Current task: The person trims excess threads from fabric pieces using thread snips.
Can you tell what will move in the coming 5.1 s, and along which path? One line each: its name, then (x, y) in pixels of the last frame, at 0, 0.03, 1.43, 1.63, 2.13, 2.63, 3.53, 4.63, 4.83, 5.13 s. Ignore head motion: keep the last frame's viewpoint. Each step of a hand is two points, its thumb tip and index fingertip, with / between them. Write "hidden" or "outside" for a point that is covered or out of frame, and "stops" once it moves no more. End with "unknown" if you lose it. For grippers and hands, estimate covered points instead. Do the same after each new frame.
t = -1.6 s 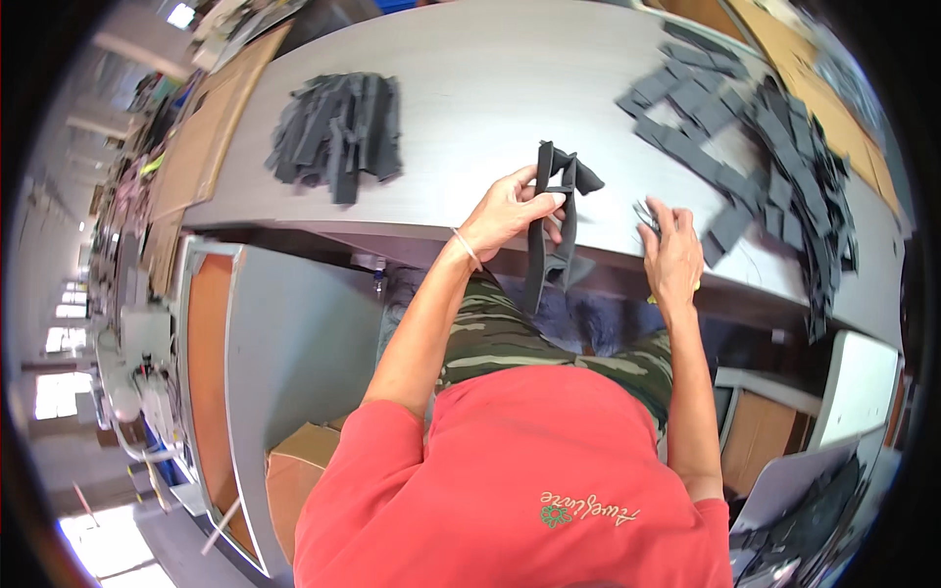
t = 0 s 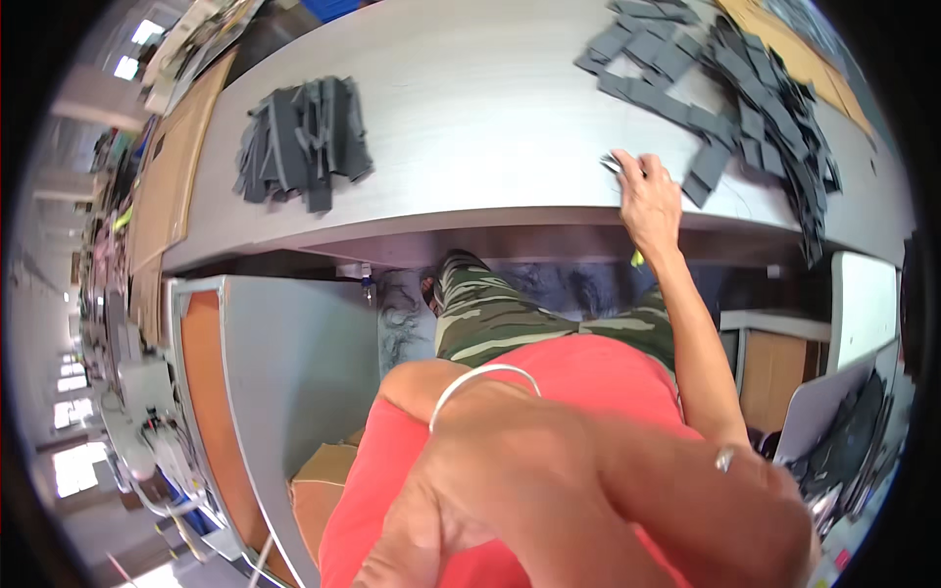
thread snips with yellow-green cord: (612, 165) (617, 165) (728, 160) (721, 158) (688, 157) (657, 128) (644, 119) (623, 137) (620, 157) (642, 174)
dark grey fabric strip: (707, 168) (707, 168) (707, 168) (706, 127) (633, 117) (617, 126) (602, 125) (586, 153) stops
dark grey fabric strip: hidden hidden hidden (707, 129) (664, 151) stops
left hand: (312, 493)/(489, 543) (317, 487)/(481, 543) (659, 144)/(654, 109) (662, 149)/(647, 125) (582, 128)/(583, 123) (583, 141)/(585, 129) (583, 151)/(585, 126) (553, 141)/(576, 136) (553, 141)/(575, 131) (543, 140)/(564, 130)
right hand: (626, 177)/(622, 155) (626, 176)/(622, 155) (731, 163)/(723, 149) (725, 160)/(717, 148) (686, 166)/(692, 151) (660, 142)/(665, 118) (645, 126)/(643, 111) (635, 149)/(632, 125) (630, 169)/(629, 149) (648, 183)/(647, 163)

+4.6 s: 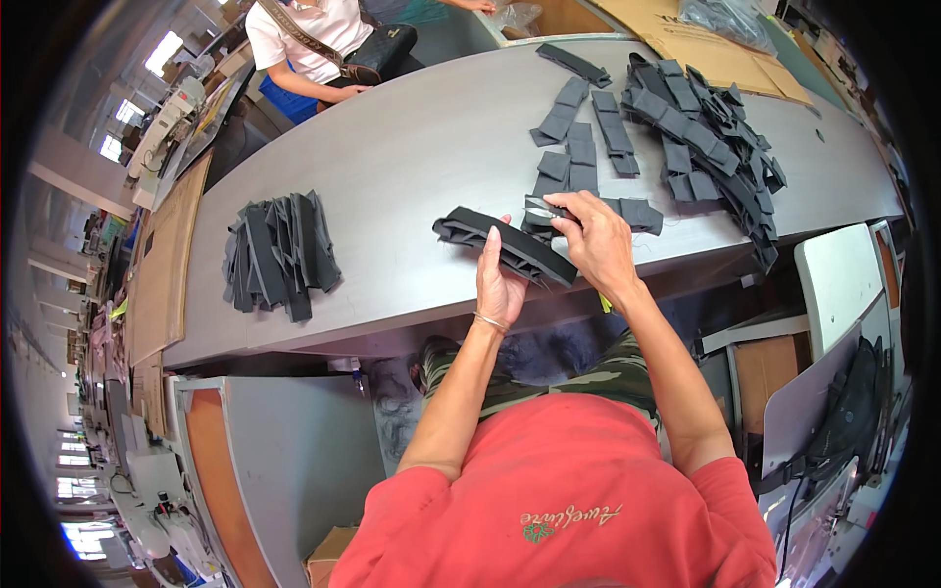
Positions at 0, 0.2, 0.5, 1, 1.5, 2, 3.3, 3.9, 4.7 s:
thread snips with yellow-green cord: (547, 212) (549, 230) (573, 239) (569, 234) (554, 275) (560, 277) (540, 314) (539, 316) (548, 314)
dark grey fabric strip: (506, 244) (502, 241) (499, 245) (501, 249) (493, 253) (499, 269) (507, 274) (518, 272) (527, 272)
left hand: (488, 230)/(510, 218) (487, 230)/(508, 213) (478, 232)/(498, 215) (470, 233)/(501, 217) (452, 238)/(499, 215) (454, 250)/(516, 235) (479, 258)/(508, 256) (490, 255)/(522, 258) (509, 253)/(534, 261)
right hand: (561, 220)/(554, 198) (561, 239)/(556, 220) (581, 247)/(576, 228) (577, 239)/(575, 229) (562, 286)/(556, 266) (564, 289)/(561, 268) (546, 323)/(541, 303) (555, 322)/(547, 303) (561, 320)/(556, 304)

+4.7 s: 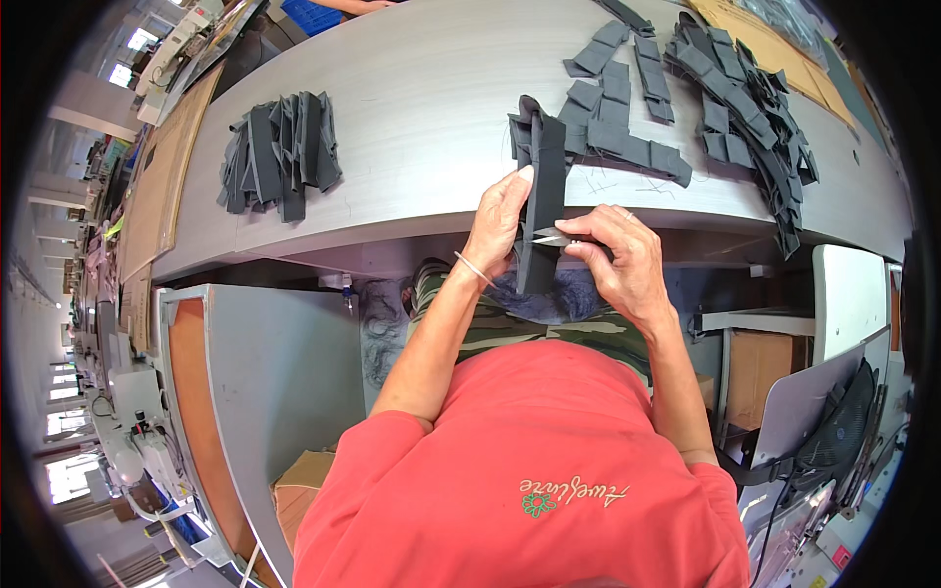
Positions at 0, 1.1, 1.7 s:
thread snips with yellow-green cord: (559, 237) (646, 178) (575, 230)
dark grey fabric strip: (541, 191) (513, 155) (521, 153)
left hand: (525, 167)/(550, 181) (400, 169)/(507, 166) (507, 164)/(544, 164)
right hand: (572, 245)/(569, 226) (616, 178)/(624, 186) (555, 234)/(560, 223)

